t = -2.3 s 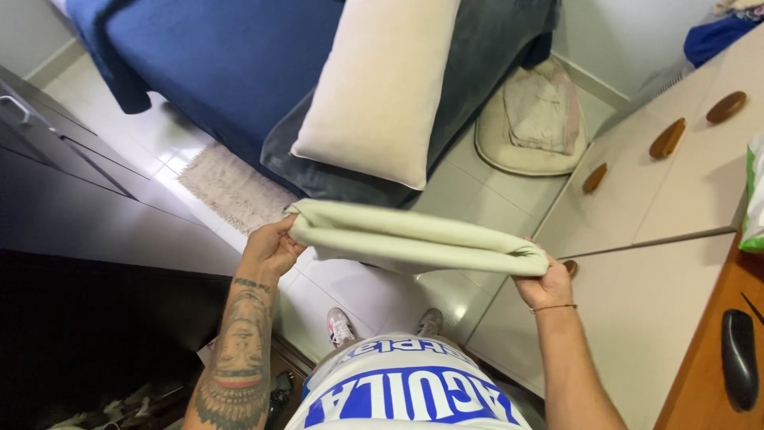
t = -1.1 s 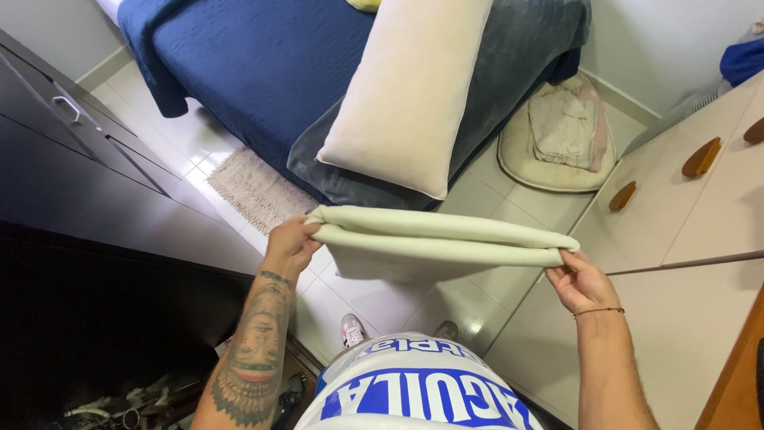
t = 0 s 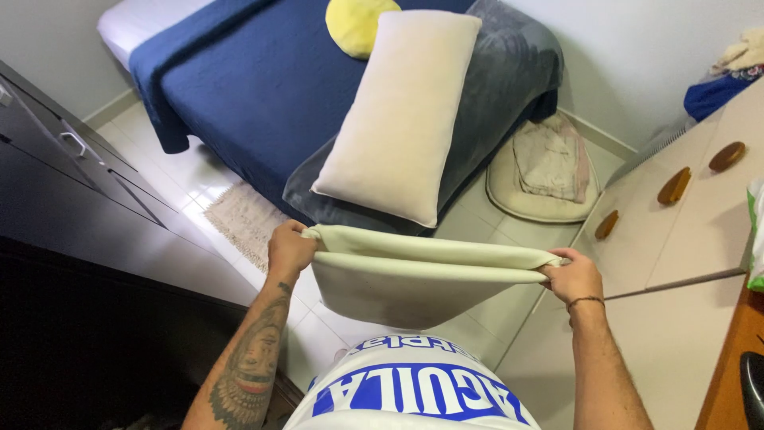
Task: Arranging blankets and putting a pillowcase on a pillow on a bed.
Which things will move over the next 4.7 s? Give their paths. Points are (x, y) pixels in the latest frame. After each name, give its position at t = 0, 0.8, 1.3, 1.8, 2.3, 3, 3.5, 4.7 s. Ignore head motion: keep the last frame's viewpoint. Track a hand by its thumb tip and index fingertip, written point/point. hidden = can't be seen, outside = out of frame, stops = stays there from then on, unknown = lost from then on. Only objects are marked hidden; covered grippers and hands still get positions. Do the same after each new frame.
left hand: (312, 242)/(311, 234) (310, 232)/(325, 232) (320, 254)/(319, 241) (317, 236)/(328, 240) (312, 247)/(322, 259) (321, 254)/(322, 249) (302, 239)/(321, 245) (314, 222)/(327, 226)
right hand: (539, 267)/(543, 258) (566, 261)/(545, 265) (541, 276)/(540, 263) (564, 260)/(542, 258) (525, 284)/(526, 280) (554, 260)/(537, 267) (515, 289)/(516, 285) (536, 280)/(536, 273)

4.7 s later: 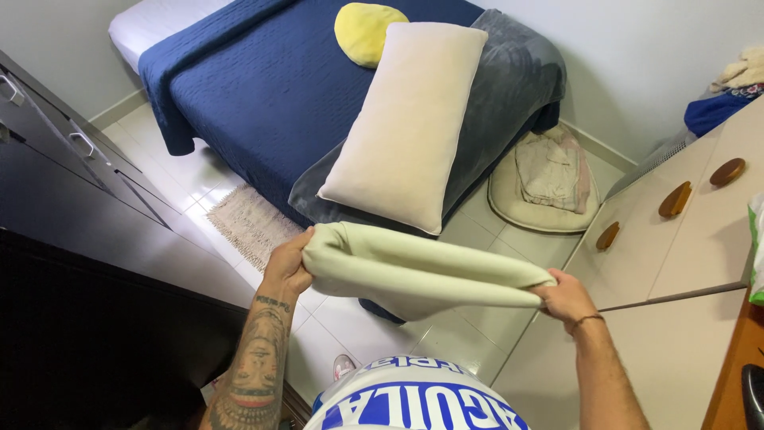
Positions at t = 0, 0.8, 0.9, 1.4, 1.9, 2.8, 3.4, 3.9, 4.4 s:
pale green-white pillowcase: (424, 271) (437, 279) (436, 280) (437, 281) (433, 275) (426, 275) (426, 284) (434, 280) (452, 275)
left hand: (309, 228)/(322, 231) (333, 274)/(329, 256) (328, 272)/(324, 254) (325, 256)/(319, 246) (305, 240)/(311, 235) (317, 267)/(311, 255) (296, 249)/(314, 253) (322, 268)/(311, 249) (326, 244)/(337, 242)
right hand: (529, 287)/(529, 280) (571, 260)/(545, 267) (577, 257)/(549, 270) (550, 283)/(553, 268) (555, 284)/(539, 278) (534, 279)/(536, 265) (541, 278)/(525, 277) (543, 280)/(551, 261) (581, 264)/(555, 257)

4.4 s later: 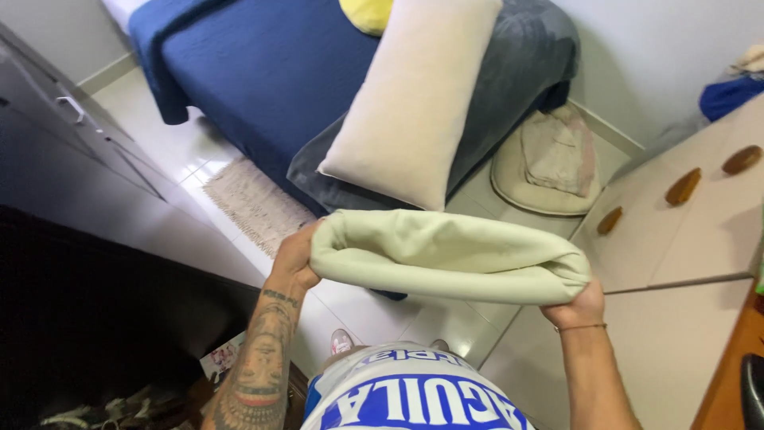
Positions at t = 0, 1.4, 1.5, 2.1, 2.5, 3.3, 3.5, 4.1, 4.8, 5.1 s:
pale green-white pillowcase: (449, 257) (441, 253) (438, 260) (435, 267) (444, 253) (443, 245) (447, 232) (445, 244) (451, 249) (455, 256)
left hand: (323, 220)/(335, 220) (309, 213)/(330, 211) (314, 226)/(331, 226) (327, 263)/(323, 243) (310, 222)/(330, 221) (334, 232)/(322, 210) (328, 217)/(330, 213) (317, 207)/(337, 211) (329, 230)/(330, 221) (314, 224)/(334, 222)
right hand: (579, 251)/(553, 243) (589, 248)/(549, 251) (542, 267)/(535, 258) (541, 270)/(547, 254) (578, 249)/(551, 242) (553, 254)/(560, 233) (572, 235)/(558, 228) (556, 246)/(549, 234) (578, 256)/(571, 241) (597, 248)/(565, 240)

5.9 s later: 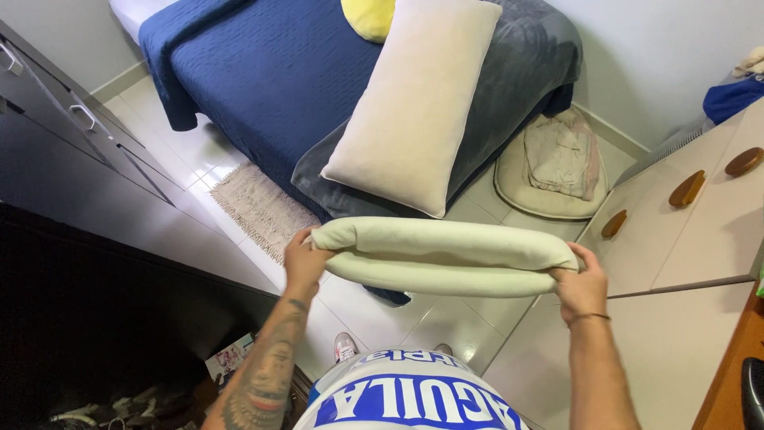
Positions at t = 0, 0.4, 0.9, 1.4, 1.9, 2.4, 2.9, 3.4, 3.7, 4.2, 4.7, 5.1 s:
pale green-white pillowcase: (444, 256) (447, 255) (436, 260) (447, 246) (444, 254) (439, 255) (444, 252) (425, 270) (392, 266) (411, 147) (407, 99) (407, 99)
left hand: (335, 247)/(319, 228) (311, 219)/(330, 222) (340, 260)/(330, 238) (319, 230)/(328, 230) (318, 229)/(339, 235) (334, 251)/(325, 233) (304, 220)/(327, 225) (327, 283)/(332, 267) (291, 267)/(295, 243) (320, 143)/(310, 131) (371, 140)/(360, 117) (356, 203)/(348, 197)
right hand: (553, 266)/(563, 245) (582, 253)/(552, 242) (528, 272)/(540, 252) (567, 250)/(561, 230) (589, 233)/(540, 229) (546, 258)/(559, 237) (568, 250)/(545, 236) (508, 270)/(513, 248) (489, 279)/(496, 257) (495, 150)/(504, 140) (477, 131)/(481, 129) (409, 185)/(415, 178)

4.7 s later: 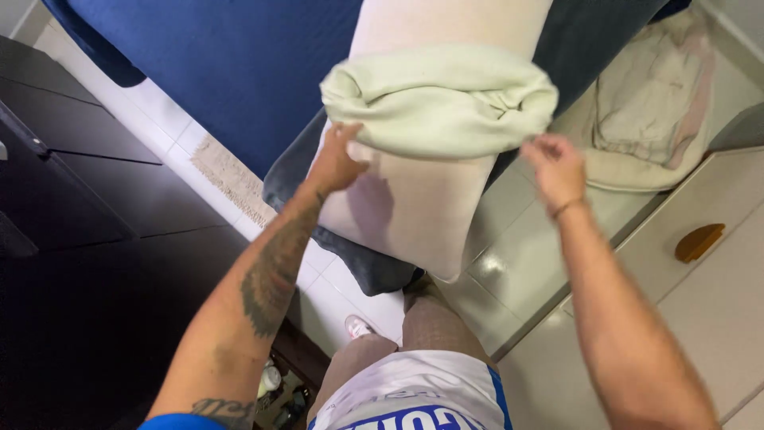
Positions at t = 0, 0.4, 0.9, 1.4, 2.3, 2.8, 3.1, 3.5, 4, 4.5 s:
pale green-white pillowcase: (438, 102) (438, 102) (438, 102) (438, 102) (438, 102) (438, 102) (438, 102) (441, 118) (475, 39) outside
left hand: (368, 155)/(354, 121) (344, 243)/(338, 230) (352, 295)/(350, 281) (330, 327)/(329, 315) (364, 341)/(361, 331) (360, 228)/(359, 225) (364, 132)/(338, 127) (352, 105)/(346, 115) (363, 0)/(389, 20) outside
right hand: (526, 145)/(535, 138) (412, 226)/(423, 215) (421, 259)/(425, 261) (464, 320)/(468, 324) (493, 348)/(515, 320) (533, 267)/(537, 246) (537, 167)/(543, 153) (537, 134)/(547, 148) (603, 42)/(572, 56) outside

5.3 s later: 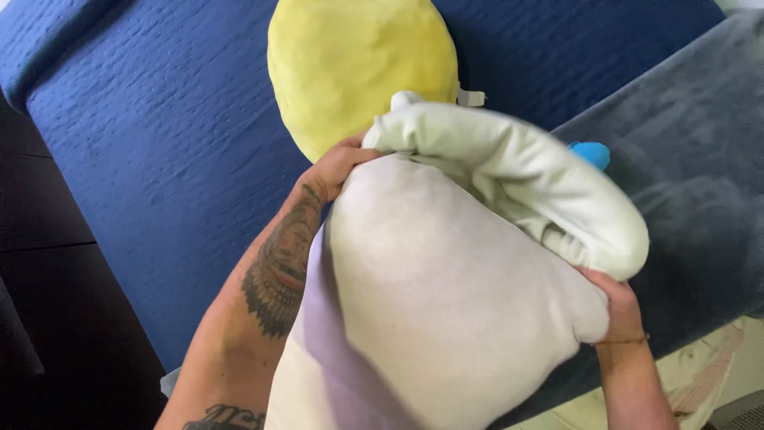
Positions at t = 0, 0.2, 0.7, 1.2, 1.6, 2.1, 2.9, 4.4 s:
pale green-white pillowcase: (513, 179) (500, 176) (519, 218) (494, 269) (486, 266) (484, 237) (441, 288) (417, 335)
long cream pillow: (424, 311) (430, 309) (416, 321) (382, 347) (387, 340) (397, 332) (384, 366) (335, 369)
left hand: (383, 153)/(396, 137) (385, 150)/(386, 132) (382, 165)/(378, 140) (382, 265)/(382, 220) (397, 200)/(389, 176) (394, 187)/(385, 183) (334, 257)/(347, 238) (321, 369)/(331, 339)
right hand: (583, 270)/(572, 246) (583, 266)/(585, 245) (592, 357)/(629, 310) (544, 345)/(583, 327) (495, 382)/(514, 371) (563, 301)/(565, 299) (528, 347)/(515, 332) (438, 378)/(448, 377)

